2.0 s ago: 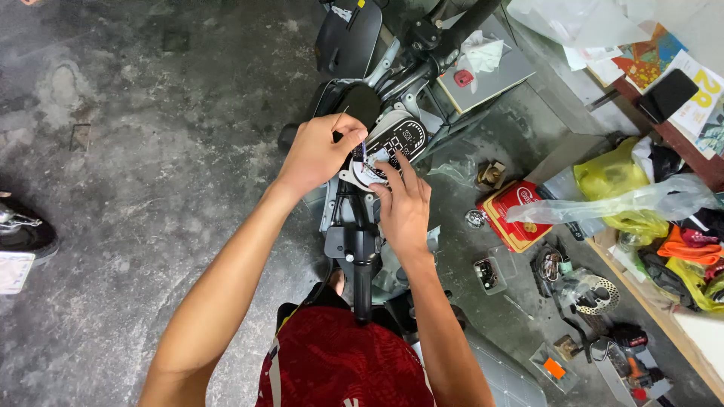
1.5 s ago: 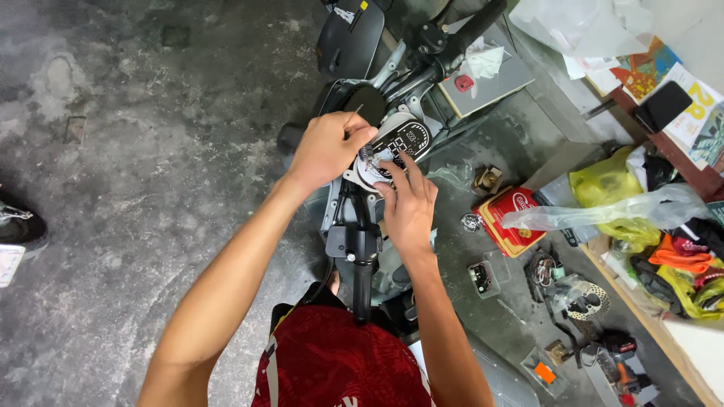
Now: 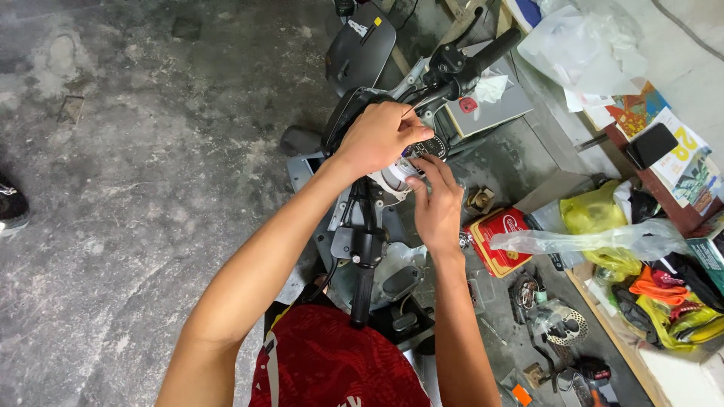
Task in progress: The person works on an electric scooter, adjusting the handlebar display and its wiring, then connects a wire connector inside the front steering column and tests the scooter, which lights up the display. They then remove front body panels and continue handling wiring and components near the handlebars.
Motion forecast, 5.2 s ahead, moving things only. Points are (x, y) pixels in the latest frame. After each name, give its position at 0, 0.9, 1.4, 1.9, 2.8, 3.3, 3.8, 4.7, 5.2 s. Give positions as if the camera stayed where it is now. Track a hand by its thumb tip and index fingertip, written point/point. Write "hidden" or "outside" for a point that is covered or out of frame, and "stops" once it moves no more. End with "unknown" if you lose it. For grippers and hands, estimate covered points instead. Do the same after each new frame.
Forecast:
oval black-and-white scooter display: (423, 151) (416, 139) (413, 142) (410, 146) (411, 162) stops
yellow-and-black screwdriver: (405, 113) hidden hidden hidden hidden hidden (328, 267) hidden hidden
small purple cylindrical component: (406, 151) (396, 137) hidden hidden (361, 204) (367, 205) (371, 219) (380, 213) (375, 212)
left hand: (431, 133)/(415, 133) (411, 121)/(404, 123) unknown

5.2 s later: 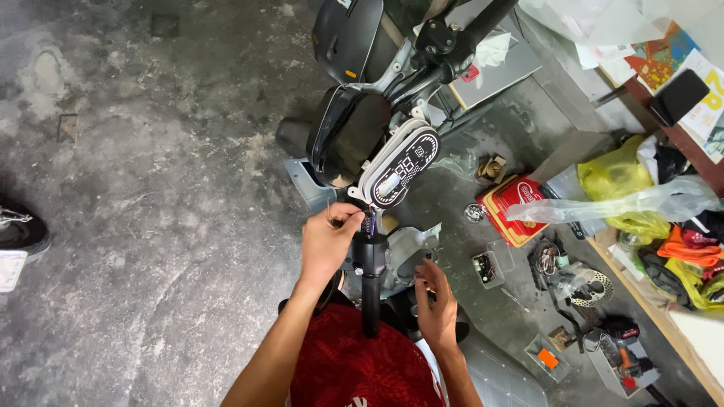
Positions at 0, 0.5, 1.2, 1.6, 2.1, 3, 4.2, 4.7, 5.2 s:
yellow-and-black screwdriver: hidden hidden (333, 269) (332, 267) (334, 268) hidden hidden hidden (380, 313)
small purple cylindrical component: (370, 223) (372, 222) (371, 222) (368, 226) (368, 233) (361, 220) hidden (355, 218) (355, 218)
left hand: (360, 215)/(358, 213) (364, 214)/(363, 208) (367, 215)/(368, 213) (360, 217)/(367, 217) (364, 218)/(373, 218) (365, 199)/(358, 194) (378, 196)/(369, 171) (343, 209)/(340, 194) (366, 258)/(387, 269)
right hand: (419, 280)/(427, 260) (416, 280)/(422, 261) (418, 280)/(423, 260) (420, 278)/(426, 259) (416, 264)/(421, 245) (400, 228)/(408, 208) (378, 212)/(426, 169) (395, 221)/(388, 193) (395, 312)/(390, 305)

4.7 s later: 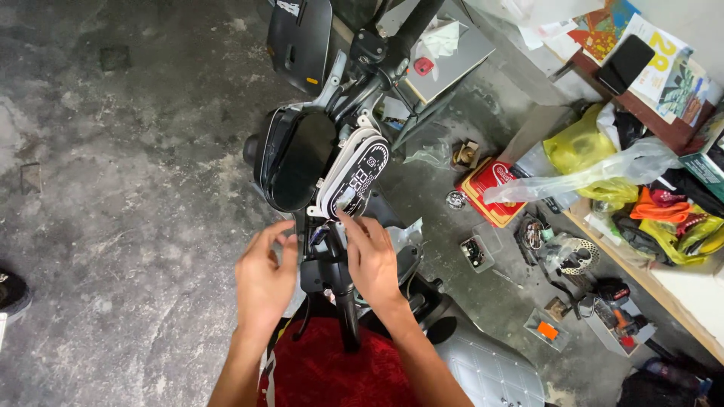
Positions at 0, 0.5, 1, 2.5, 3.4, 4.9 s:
yellow-and-black screwdriver: hidden (347, 337) (441, 353) (470, 318) stops
left hand: (293, 239)/(289, 223) (324, 285)/(348, 292) (436, 343)/(452, 347) (378, 353)/(366, 357) (364, 341)/(359, 337) (367, 346)/(356, 350)
right hand: (353, 239)/(338, 214) (365, 333)/(359, 325) (435, 373)/(434, 356) (468, 317)/(470, 315) (468, 320)/(469, 321) (470, 322)/(470, 323)

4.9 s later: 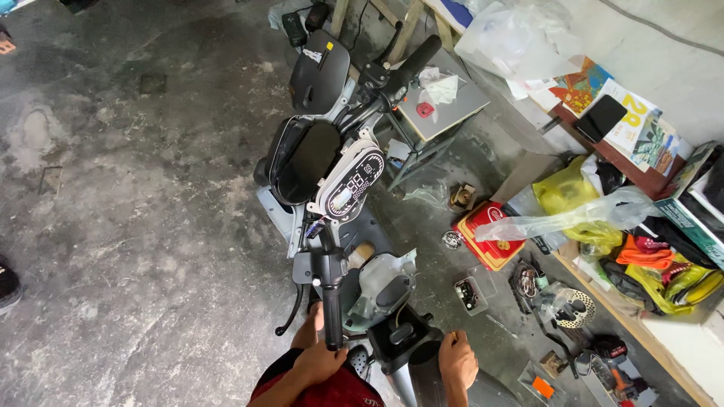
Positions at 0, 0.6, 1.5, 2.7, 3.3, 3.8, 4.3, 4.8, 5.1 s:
left hand: (346, 349)/(336, 356) (346, 350)/(338, 359) (307, 256)/(309, 252) (320, 210)/(312, 197) (336, 195)/(322, 178) (333, 193)/(324, 186) (335, 193)/(330, 188) (345, 208)/(329, 183) (373, 292)/(373, 272)

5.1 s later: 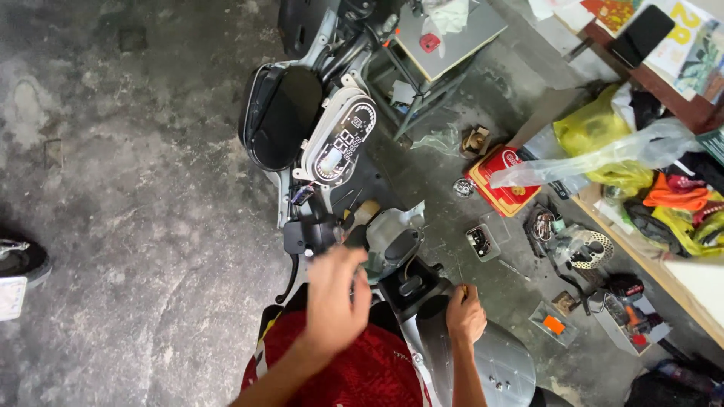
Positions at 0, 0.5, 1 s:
yellow-and-black screwdriver: (465, 289) (441, 310) (404, 299)
left hand: (362, 274)/(361, 254) (431, 336)/(425, 312) (401, 312)/(399, 307)
right hand: (461, 287)/(463, 287) (434, 309)/(428, 302) (432, 313)/(431, 300)

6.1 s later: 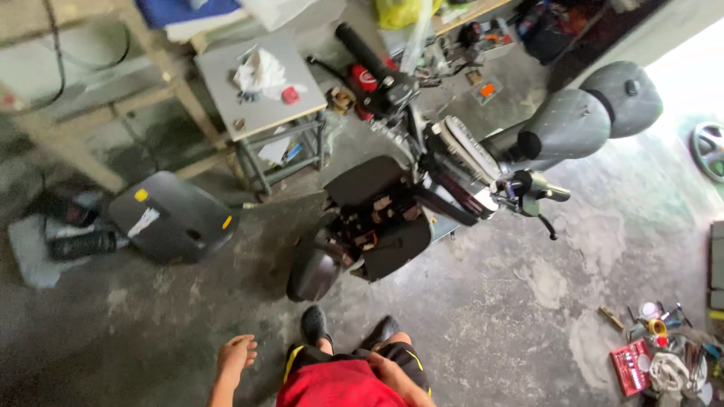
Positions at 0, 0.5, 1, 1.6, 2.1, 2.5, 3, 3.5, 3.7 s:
oval black-and-white scooter display: (469, 148) (431, 168) (423, 163) (420, 166) (411, 165) (405, 168) stops
black scooter handlebar with headlight: (452, 179) (419, 196) (413, 191) (436, 173) stops

